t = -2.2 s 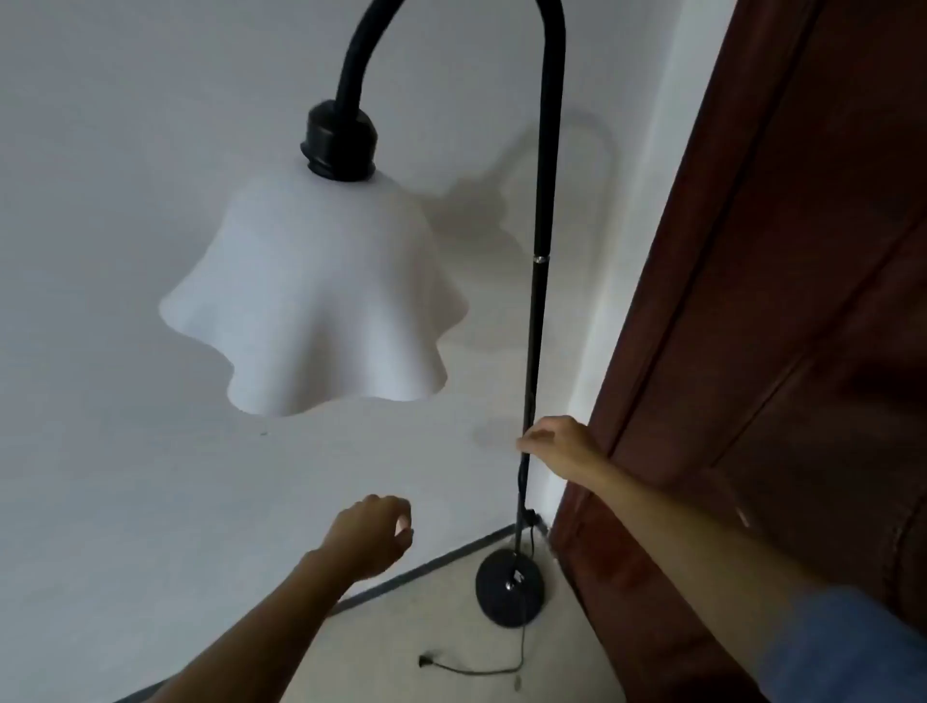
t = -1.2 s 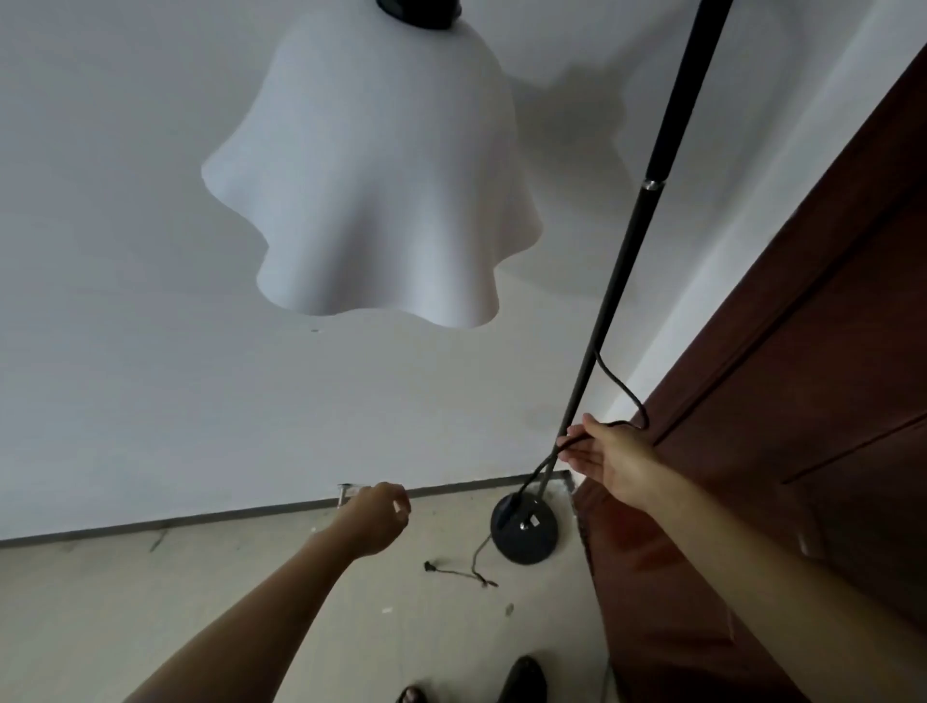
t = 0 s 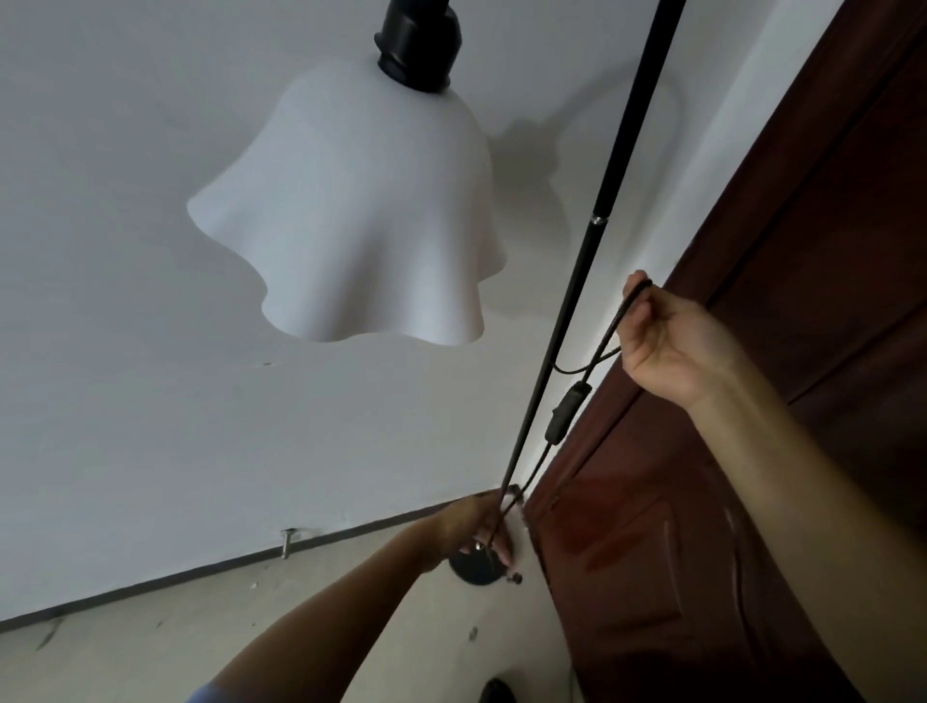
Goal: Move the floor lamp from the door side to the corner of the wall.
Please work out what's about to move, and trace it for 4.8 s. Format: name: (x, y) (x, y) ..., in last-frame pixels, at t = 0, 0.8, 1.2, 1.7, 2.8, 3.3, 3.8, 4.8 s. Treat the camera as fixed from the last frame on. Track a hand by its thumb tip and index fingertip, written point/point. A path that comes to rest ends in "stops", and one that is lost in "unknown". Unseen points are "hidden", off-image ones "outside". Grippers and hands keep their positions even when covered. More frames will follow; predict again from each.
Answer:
black floor lamp with white shade: (582, 275) (582, 275) (582, 275) (582, 275) (538, 262) (251, 313) outside hidden
black power cord with switch: (562, 428) (446, 512) (403, 514) (437, 445) (469, 529) (319, 633) outside hidden
left hand: (499, 503)/(516, 534) (363, 499)/(349, 539) (357, 472)/(341, 509) (334, 487)/(328, 525) (375, 528)/(384, 554) outside outside unknown
right hand: (631, 277)/(633, 279) (559, 495)/(578, 517) (420, 521)/(414, 466) (500, 439)/(496, 460) (495, 322)/(525, 367) (265, 408)/(336, 412) outside unknown

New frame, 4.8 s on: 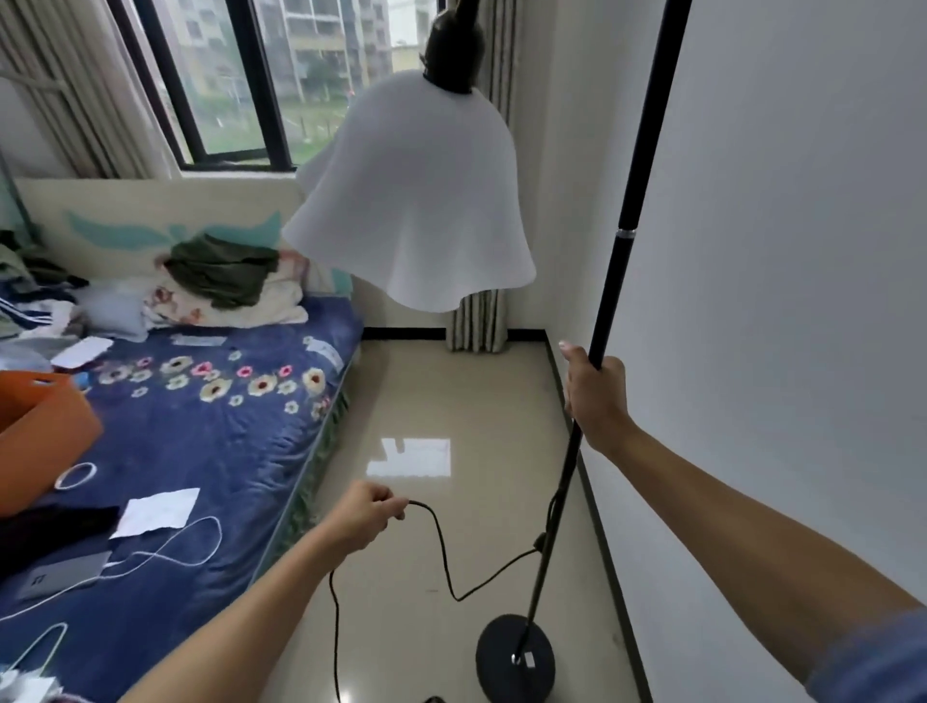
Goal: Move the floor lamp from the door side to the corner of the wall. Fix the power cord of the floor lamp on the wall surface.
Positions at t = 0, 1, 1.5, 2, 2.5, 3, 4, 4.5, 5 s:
black floor lamp with white shade: (616, 283) (569, 175) (555, 161) (562, 156) (550, 165) (552, 170) (524, 262) stops
black power cord with switch: (452, 591) (488, 299) (483, 251) (498, 224) (506, 216) (506, 216) (510, 220) (533, 278) (520, 329)
left hand: (404, 499)/(400, 522) (460, 266)/(459, 272) (466, 232)/(464, 235) (484, 211)/(481, 209) (490, 209)/(489, 208) (490, 211)/(489, 211) (492, 229)/(493, 227) (513, 275)/(513, 272) (516, 333)/(514, 333)
right hand: (561, 345)/(582, 389) (541, 192)/(551, 202) (528, 172)/(533, 177) (537, 161)/(541, 162) (532, 161)/(537, 161) (533, 164)/(538, 163) (541, 219)/(542, 225) (553, 285)/(552, 290) (542, 347)/(541, 352)

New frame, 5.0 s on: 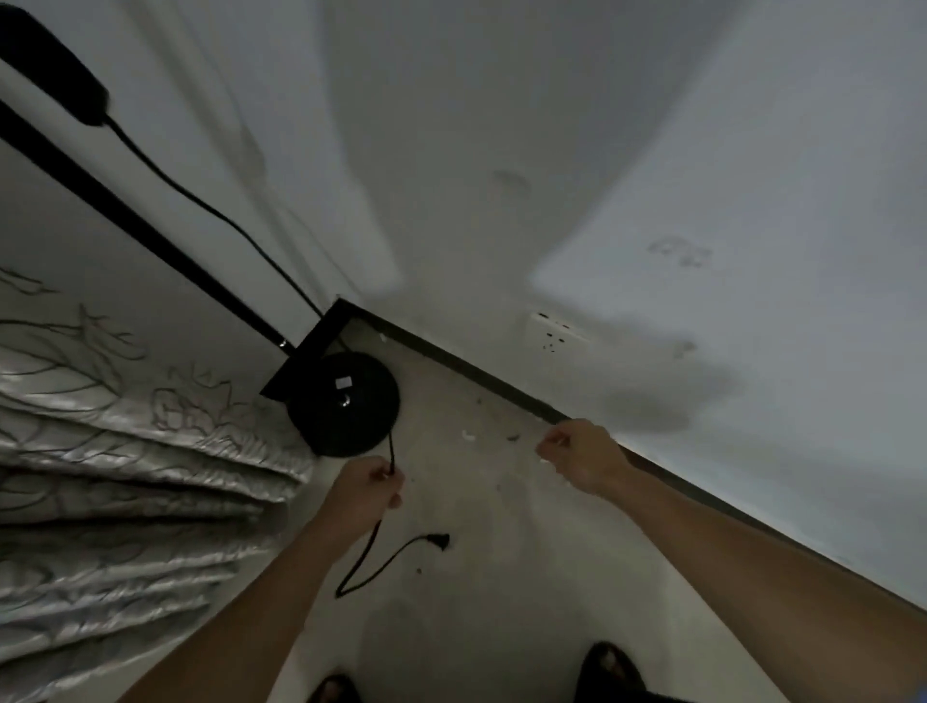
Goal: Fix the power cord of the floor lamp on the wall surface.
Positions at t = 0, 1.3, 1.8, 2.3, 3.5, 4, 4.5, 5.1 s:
black power cord with switch: (391, 449) (300, 290) (405, 248) (472, 207) (501, 180) (551, 219) (615, 241) (646, 252)
left hand: (399, 478)/(399, 493) (273, 267)/(289, 279) (334, 244)/(332, 251) (439, 208)/(446, 211) (467, 168)/(483, 182) (528, 200)/(536, 203) (594, 249)/(605, 219) (649, 249)/(622, 248)
right hand: (535, 446)/(541, 456) (388, 358)/(378, 370) (494, 242)/(488, 266) (534, 191)/(523, 213) (518, 237)/(507, 258) (584, 293)/(585, 282) (664, 281)/(652, 294) (679, 255)/(685, 291)

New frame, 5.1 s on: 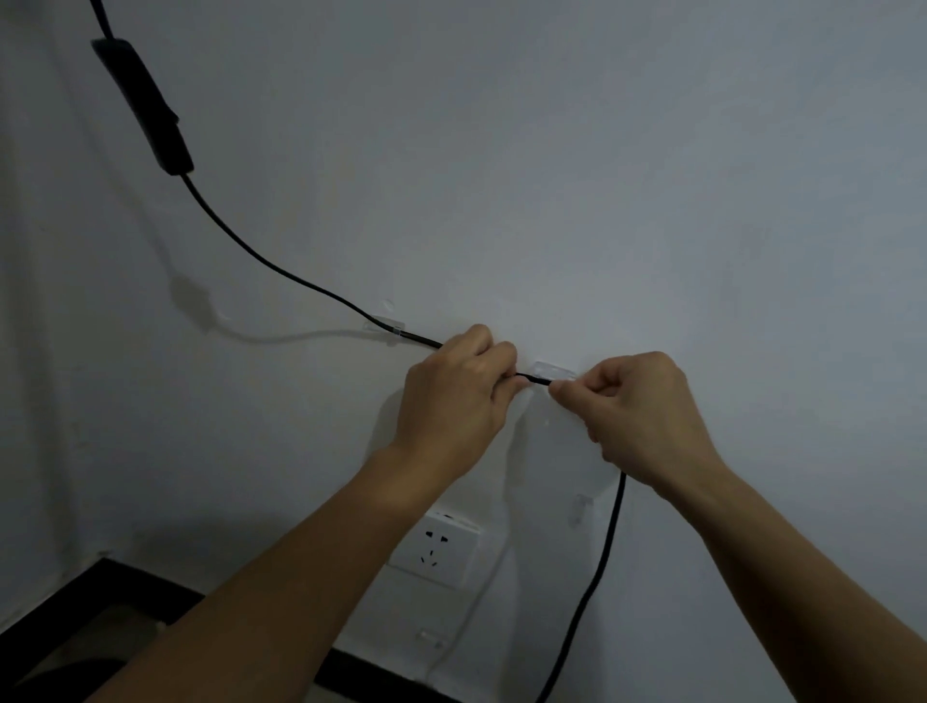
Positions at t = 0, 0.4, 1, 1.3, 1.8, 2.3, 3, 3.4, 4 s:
black power cord with switch: (524, 377) (532, 369) (533, 366) (537, 369) (555, 374) (539, 362) (544, 364) (543, 361) (543, 354)
left hand: (527, 372)/(502, 378) (524, 364)/(504, 368) (523, 361)/(503, 362) (514, 367)/(503, 359) (568, 628)/(578, 622) (544, 577)/(557, 606) (599, 600)/(609, 633) (612, 610)/(621, 645) (531, 588)/(528, 602)
right hand: (554, 376)/(569, 410) (576, 367)/(589, 384) (579, 408)/(587, 421) (624, 491)/(617, 507) (620, 510)/(618, 524) (593, 476)/(598, 484) (581, 471)/(589, 482) (590, 475)/(603, 489) (567, 528)/(573, 551)

